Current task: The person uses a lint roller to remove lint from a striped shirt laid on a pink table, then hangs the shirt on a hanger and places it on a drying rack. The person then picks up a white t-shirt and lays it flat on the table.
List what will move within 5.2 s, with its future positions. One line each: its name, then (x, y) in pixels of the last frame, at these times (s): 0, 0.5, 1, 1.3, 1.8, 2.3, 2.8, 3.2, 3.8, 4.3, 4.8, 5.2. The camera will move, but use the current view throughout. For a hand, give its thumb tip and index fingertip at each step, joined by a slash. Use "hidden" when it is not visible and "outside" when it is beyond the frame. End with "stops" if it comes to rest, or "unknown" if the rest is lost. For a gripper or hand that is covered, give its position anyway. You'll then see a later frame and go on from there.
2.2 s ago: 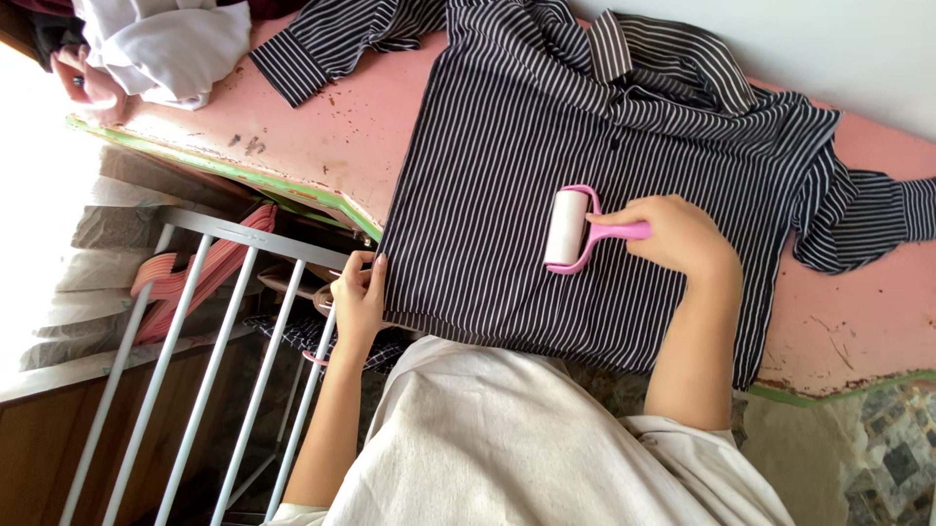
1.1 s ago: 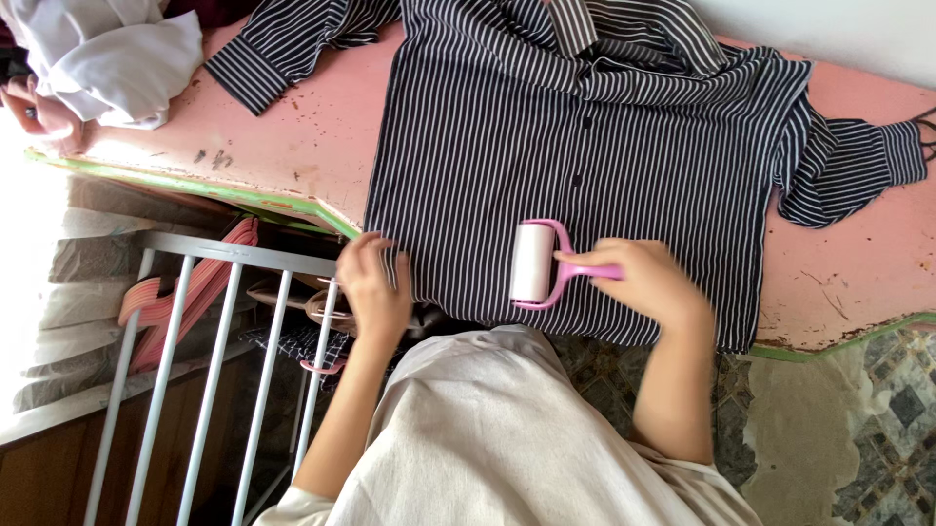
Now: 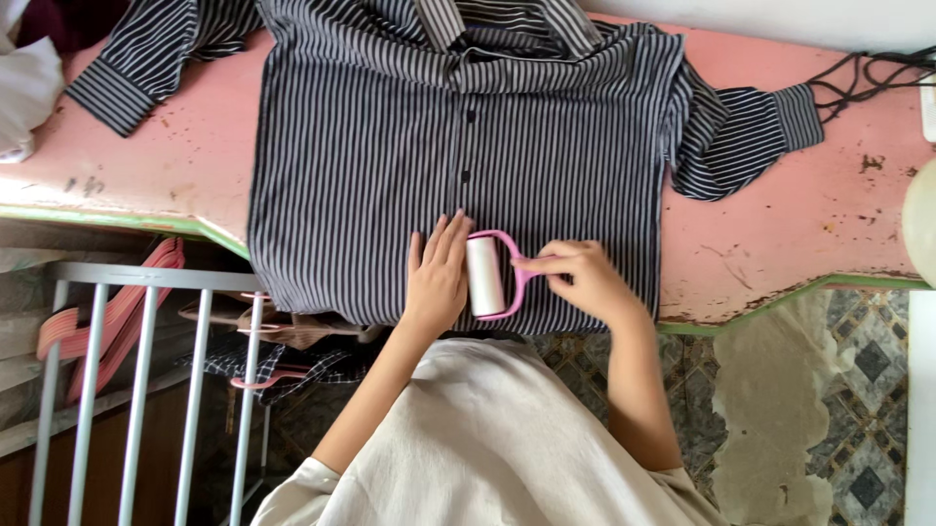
pink lint roller: (497, 273) (641, 266) (578, 163) (581, 108) (608, 190) (626, 139) (630, 241) (594, 196) (636, 281) (632, 196) (701, 137) (749, 107)
black and white striped shirt: (462, 175) (462, 175) (462, 175) (462, 175) (462, 175) (462, 175) (473, 170) (476, 185) (491, 194) (507, 193) (502, 169) (498, 143)
left hand: (464, 261)/(464, 222) (485, 257)/(489, 218) (494, 247)/(497, 211) (496, 245)/(498, 210) (495, 243)/(496, 208) (492, 242)/(488, 205) (492, 288)/(480, 250) (428, 260)/(411, 242) (388, 286)/(370, 274) (437, 212)/(414, 169) (322, 104)/(307, 98) (295, 4)/outside
right hand: (552, 276)/(524, 269) (696, 290)/(671, 262) (586, 196)/(592, 171) (585, 134)/(598, 109) (625, 209)/(626, 201) (630, 167)/(640, 144) (667, 268)/(679, 247) (621, 231)/(628, 216) (669, 311)/(690, 314) (649, 225)/(662, 211) (710, 156)/(717, 173) (749, 113)/(767, 107)

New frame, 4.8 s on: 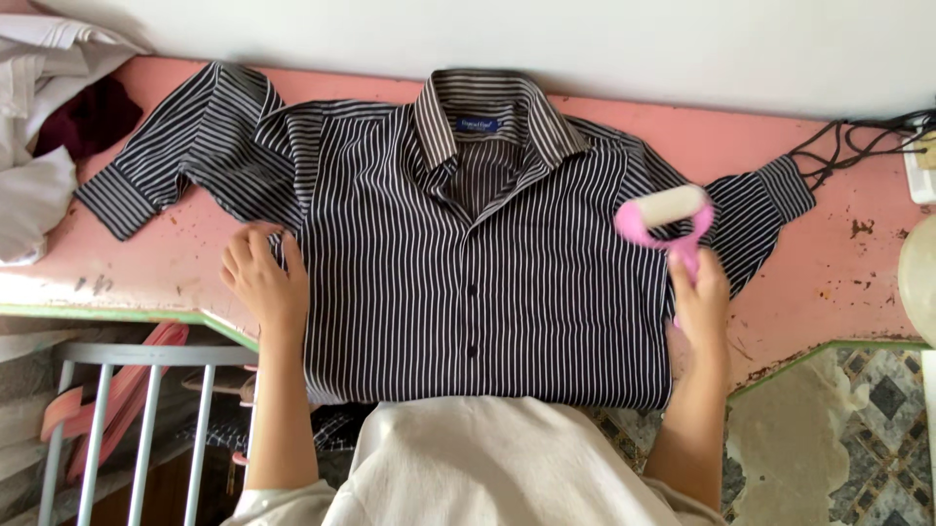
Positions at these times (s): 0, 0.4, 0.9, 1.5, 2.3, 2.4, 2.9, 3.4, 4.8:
pink lint roller: (668, 219) (715, 185) (674, 119) (653, 115) (651, 103) stops
black and white striped shirt: (472, 270) (470, 246) (468, 247) (469, 254) (467, 246) (470, 247) (475, 248) (363, 208) (363, 208)
left hand: (292, 235)/(279, 229) (268, 139)/(244, 114) (406, 134)/(411, 109) (465, 121)/(422, 108) (380, 75)/(374, 78) (378, 76)/(372, 78) (381, 99)/(365, 93) (409, 226)/(406, 206) (369, 497)/(330, 492)
right hand: (672, 253)/(682, 265) (710, 200)/(727, 192) (675, 138)/(695, 132) (649, 108)/(687, 97) (546, 106)/(560, 102) (554, 100)/(565, 87) (563, 97)/(565, 94) (533, 226)/(537, 213) (479, 379)/(474, 354)

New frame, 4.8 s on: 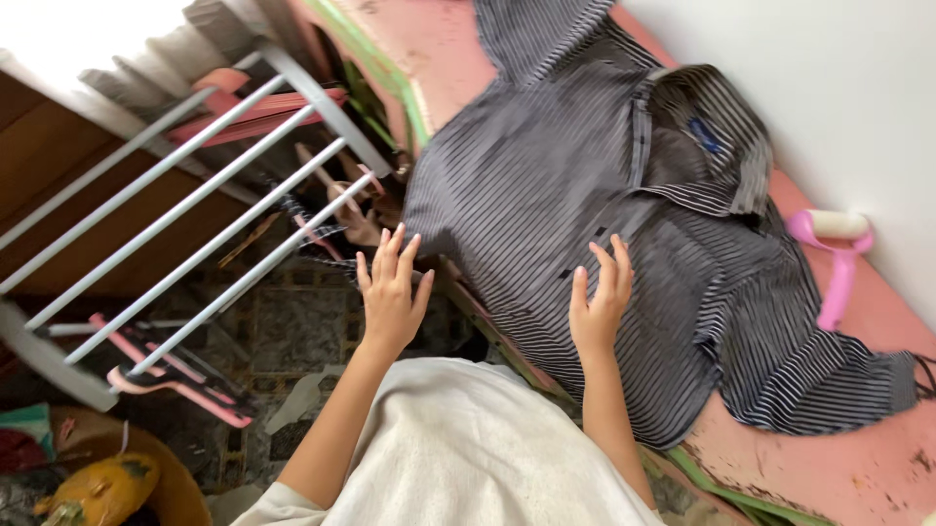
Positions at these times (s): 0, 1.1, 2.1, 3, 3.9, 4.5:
black plastic hanger: hidden hidden (179, 312) (208, 254) (203, 288) (262, 217)
pink plastic hanger: (173, 373) (173, 373) (87, 282) (158, 309) (90, 299) (107, 316)
left hand: (429, 273)/(415, 240) (155, 346)/(124, 333) (150, 300)/(141, 297) (161, 305)/(160, 300) (89, 289)/(89, 279) (111, 242)/(78, 215)
right hand: (581, 267)/(593, 248) (213, 270)/(199, 231) (184, 211)/(171, 194) (198, 206)/(191, 194) (174, 274)/(160, 252) (259, 226)/(278, 217)

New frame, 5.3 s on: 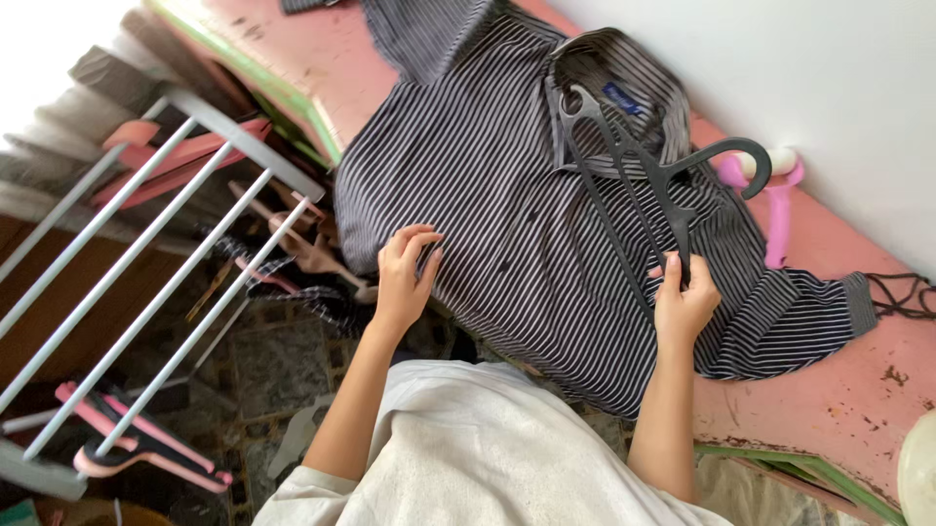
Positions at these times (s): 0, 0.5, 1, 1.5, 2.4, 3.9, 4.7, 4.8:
black and white striped shirt: (534, 234) (534, 234) (529, 203) (528, 160) (518, 181) stops
black plastic hanger: (643, 197) (656, 183) (639, 164) (617, 124) (575, 28) (606, 19) stops
left hand: (438, 252)/(437, 237) (488, 190)/(488, 179) (551, 80)/(535, 49) (595, 56)/(590, 61) (517, 17)/outside (557, 85)/(553, 71) (558, 109)/(560, 106) (558, 109)/(560, 106)
right hand: (673, 256)/(666, 260) (689, 236)/(683, 242) (668, 203)/(663, 222) (642, 137)/(643, 145) (633, 163)/(644, 174) (560, 118)/(581, 117) (567, 111)/(572, 113) (566, 112)/(572, 113)

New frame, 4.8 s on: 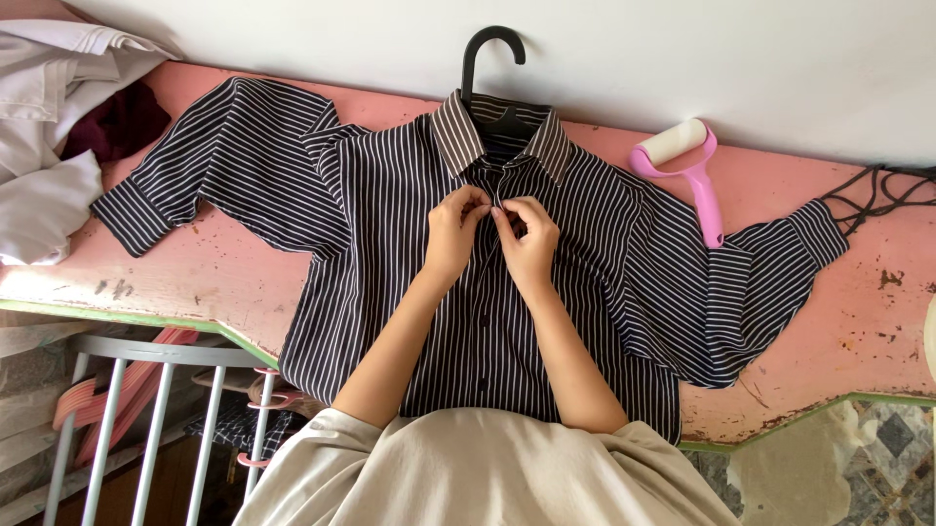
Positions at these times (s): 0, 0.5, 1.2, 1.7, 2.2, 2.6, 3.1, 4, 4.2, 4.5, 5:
black and white striped shirt: (484, 285) (485, 289) (487, 289) (485, 288) (480, 287) (482, 297) (475, 325) (468, 402) (484, 438) (515, 455) (522, 435)
black plastic hanger: (487, 110) (487, 110) (487, 110) (487, 110) (487, 110) (470, 129) (360, 195) (467, 328) (539, 408) (574, 424) (668, 396)
left hand: (484, 204)/(484, 201) (498, 213)/(492, 205) (487, 206)/(484, 211) (488, 208)/(481, 206) (407, 145)/(379, 120) (434, 180)/(404, 168) (330, 236)/(299, 231) (390, 353)/(361, 353) (457, 393)/(425, 391) (486, 428)/(467, 421) (378, 444)/(351, 434)
right hand: (495, 207)/(500, 203) (499, 213)/(497, 209) (493, 212)/(496, 209) (500, 212)/(497, 211) (605, 214)/(616, 205) (696, 224)/(738, 198) (728, 244)/(784, 247) (618, 380)/(620, 373) (568, 438)/(577, 402) (549, 419)/(544, 416) (666, 385)/(648, 381)

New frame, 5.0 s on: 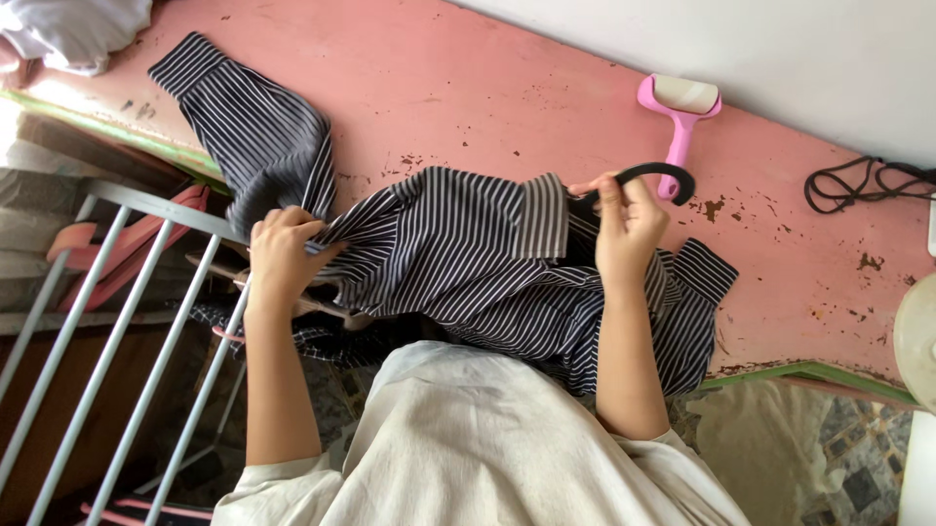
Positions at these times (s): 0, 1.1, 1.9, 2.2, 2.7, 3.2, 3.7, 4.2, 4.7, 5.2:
black and white striped shirt: (475, 263) (553, 279) (408, 326) (355, 367) (323, 436) (297, 451) (271, 471) (296, 411) (296, 349) (279, 342)
black plastic hanger: (607, 197) (468, 272) (293, 386) (240, 479) (268, 496) (253, 494) (228, 493) (264, 389) (262, 331) (253, 329)
left hand: (344, 245)/(322, 226) (421, 342)/(399, 305) (325, 446)/(314, 435) (282, 519)/(271, 515) outside outside outside (305, 435)/(282, 431) (301, 413)/(276, 415) (290, 404)/(271, 406)
right hand: (605, 174)/(593, 183) (436, 293)/(447, 295) (454, 294)/(468, 240) (437, 294)/(426, 276) (343, 403)/(338, 367) (309, 440)/(310, 439) (267, 452)/(258, 443) (255, 373)/(251, 371) (266, 333)/(267, 330) (253, 330)/(251, 328)

